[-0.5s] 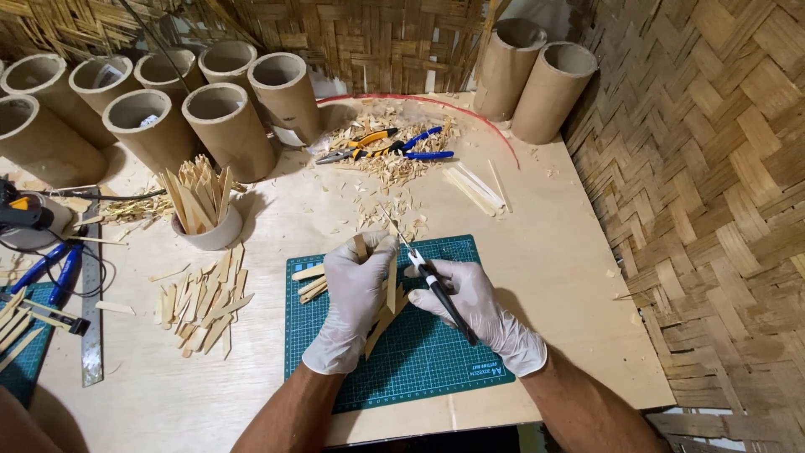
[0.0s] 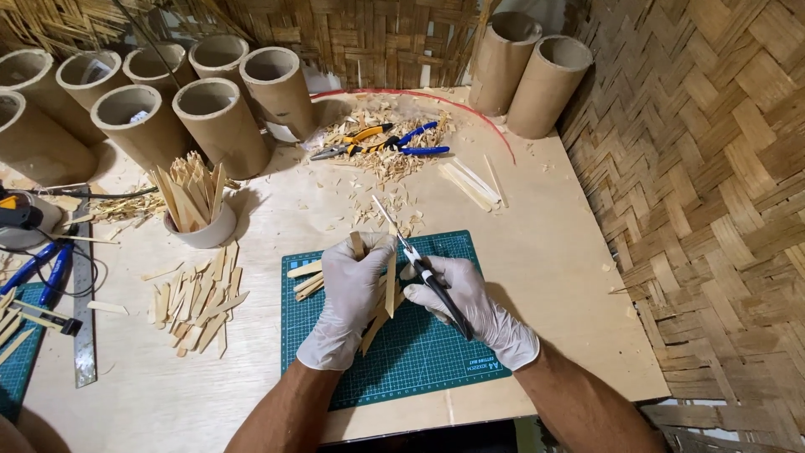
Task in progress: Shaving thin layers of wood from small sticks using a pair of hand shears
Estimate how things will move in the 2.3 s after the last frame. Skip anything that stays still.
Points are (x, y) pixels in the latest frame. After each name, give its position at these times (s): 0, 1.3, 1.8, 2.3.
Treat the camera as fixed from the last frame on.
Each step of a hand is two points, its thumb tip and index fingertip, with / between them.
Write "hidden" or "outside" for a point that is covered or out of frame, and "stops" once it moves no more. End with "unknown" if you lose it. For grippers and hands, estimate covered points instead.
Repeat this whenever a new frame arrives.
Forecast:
black-handled hand shears: (425, 273) (425, 270) (425, 271) (490, 213)
long flat wooden stick: (391, 282) (389, 285) (393, 283) (386, 320)
left hand: (398, 235)/(392, 245) (403, 242)/(395, 249) (404, 240)/(399, 246) (399, 269)/(376, 249)
right hand: (405, 291)/(404, 277) (406, 287)/(408, 278) (402, 288)/(413, 287) (469, 220)/(476, 212)

